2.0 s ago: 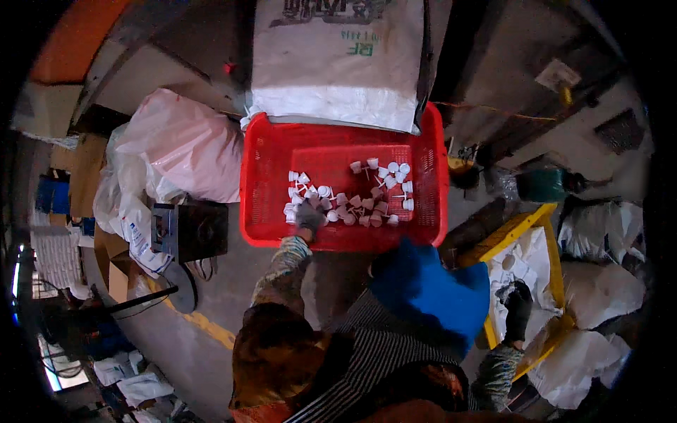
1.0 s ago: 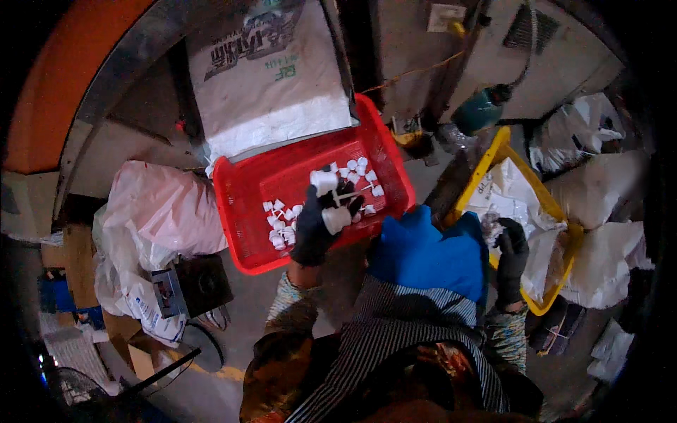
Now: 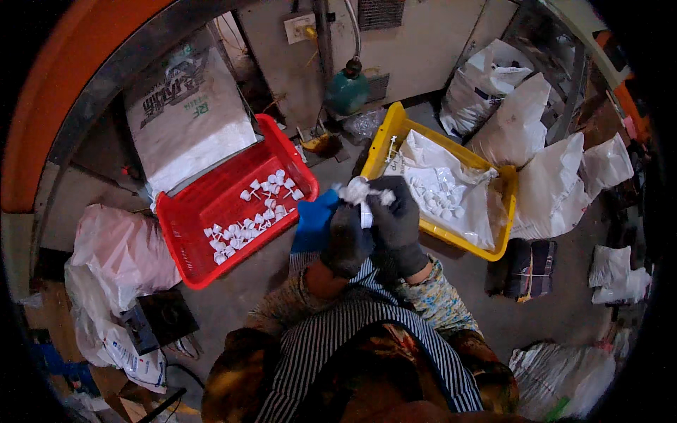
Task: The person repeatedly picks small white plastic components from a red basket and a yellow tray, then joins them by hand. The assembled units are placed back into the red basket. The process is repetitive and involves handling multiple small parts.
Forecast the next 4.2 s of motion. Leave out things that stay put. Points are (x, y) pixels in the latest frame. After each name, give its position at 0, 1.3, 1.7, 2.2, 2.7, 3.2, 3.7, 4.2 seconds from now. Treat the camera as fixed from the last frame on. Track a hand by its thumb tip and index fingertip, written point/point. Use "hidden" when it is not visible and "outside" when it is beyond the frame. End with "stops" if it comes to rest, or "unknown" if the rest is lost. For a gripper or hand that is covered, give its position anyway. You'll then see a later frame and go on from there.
white twin-cup plastic part: (362, 205) (375, 159) (361, 163) (380, 167) (419, 172) (422, 182) stops
left hand: (373, 223)/(368, 200) (377, 143)/(380, 144) (358, 163)/(356, 153) (381, 159)/(376, 152) (424, 171)/(422, 153) (427, 183)/(428, 160) (422, 180)/(422, 157) (427, 180)/(425, 153)
right hand: (372, 196)/(375, 186) (420, 178)/(420, 164) (406, 200)/(404, 199) (391, 210)/(392, 211) (437, 166)/(436, 159) (436, 169)/(437, 159) (429, 172)/(434, 162) (441, 169)/(438, 163)

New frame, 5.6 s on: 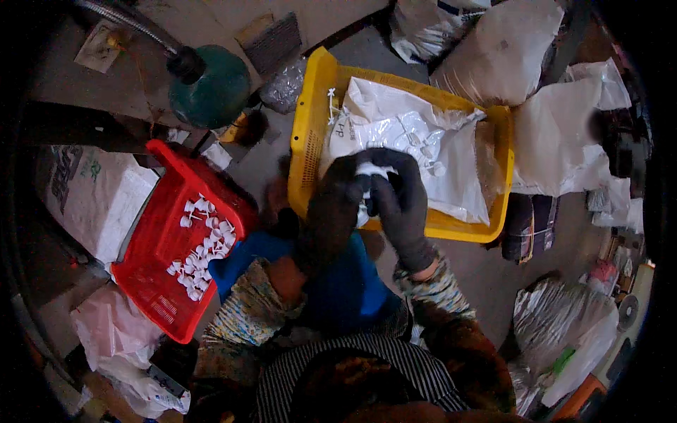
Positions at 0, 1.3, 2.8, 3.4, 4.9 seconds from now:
white twin-cup plastic part: (366, 196) (325, 131) (359, 185) (361, 185) (355, 195)
round white plastic lid: (373, 171) (338, 112) hidden hidden (375, 213)
round white plastic lid: hidden hidden (356, 175) (360, 175) (330, 181)
left hand: (357, 197)/(358, 168) (311, 153)/(308, 131) (370, 195)/(353, 142) (369, 196)/(349, 137) (320, 183)/(311, 155)
right hand: (373, 177)/(373, 158) (338, 177)/(335, 173) (371, 178)/(362, 154) (369, 189)/(358, 156) (369, 230)/(381, 170)

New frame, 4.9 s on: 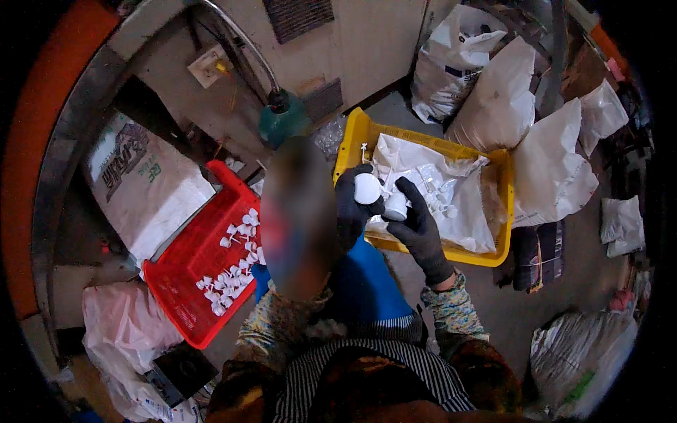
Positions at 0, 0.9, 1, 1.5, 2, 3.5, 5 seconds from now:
white twin-cup plastic part: (382, 199) (305, 237) (323, 215) (391, 206) (432, 201) (445, 212) (445, 212)
white twin-cup plastic part: hidden hidden (131, 268) (159, 265) (162, 256) (390, 190) (319, 316)
round white plastic lid: (396, 213) (315, 232) (336, 212) hidden hidden hidden hidden
round white plastic lid: (366, 188) (291, 244) (307, 220) hidden hidden hidden hidden
round white plastic lid: hidden hidden hidden hidden hidden (404, 233) (369, 267)
left hand: (360, 186)/(354, 173) (291, 250)/(279, 225) (243, 240)/(243, 228) (159, 254)/(151, 255) (168, 254)/(159, 251) (370, 247)/(366, 209) (377, 281)/(377, 252)
right hand: (391, 224)/(400, 184) (306, 235)/(307, 220) (330, 213)/(329, 200) (404, 200)/(407, 189) (423, 205)/(426, 191) (414, 234)/(410, 221) (379, 270)/(377, 244)

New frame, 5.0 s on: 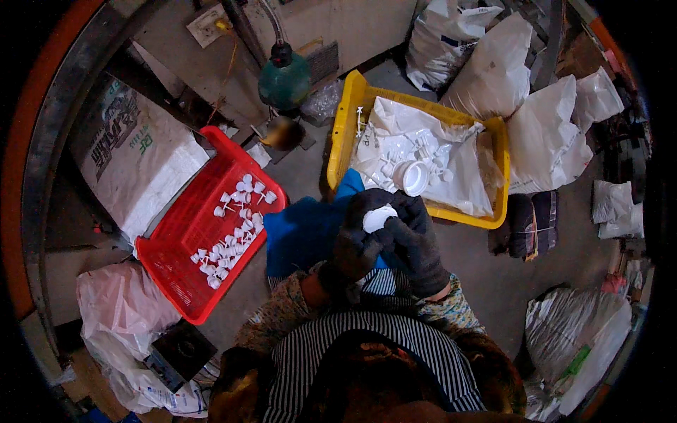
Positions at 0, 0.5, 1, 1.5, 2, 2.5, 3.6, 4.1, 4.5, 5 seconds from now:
white twin-cup plastic part: (395, 198) (403, 189) (392, 144) (327, 135) (337, 139) (372, 106) (395, 120) (414, 102) (415, 117) (395, 148)
round white plastic lid: (379, 218) (372, 204) (349, 195) hidden hidden hidden hidden hidden hidden (379, 201)
left hand: (386, 233)/(385, 202) (367, 203)/(372, 187) (346, 160)/(344, 140) (302, 152)/(304, 149) (318, 164)/(315, 163) (349, 150)/(343, 137) (398, 181)/(397, 147) (397, 175)/(402, 155) (391, 169)/(394, 157) (385, 170)/(383, 155)
right hand: (390, 220)/(386, 195) (391, 205)/(383, 194) (350, 200)/(352, 174) (390, 174)/(390, 176) (380, 187)/(381, 188) (404, 161)/(402, 152) (405, 173)/(410, 156) (402, 174)/(397, 153) (399, 166)/(395, 153) (403, 160)/(391, 149)

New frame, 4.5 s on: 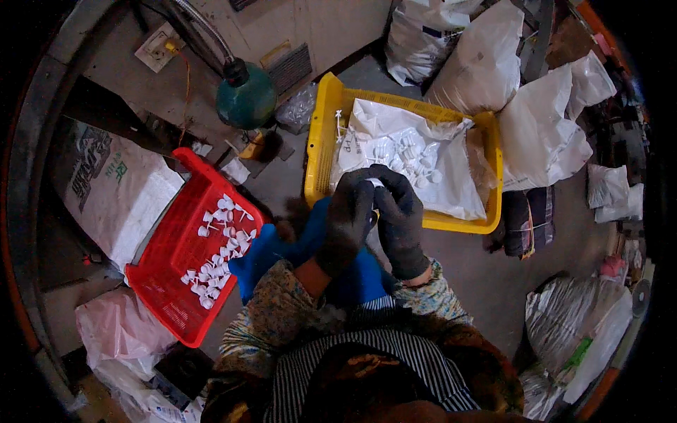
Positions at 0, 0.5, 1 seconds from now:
white twin-cup plastic part: (373, 201) (365, 206) (354, 198)
round white plastic lid: (374, 184) (370, 186) (351, 173)
left hand: (369, 194)/(371, 179) (365, 188)/(362, 170) (349, 175)/(350, 159)
right hand: (378, 189)/(374, 171) (382, 180)/(369, 167) (389, 175)/(375, 159)

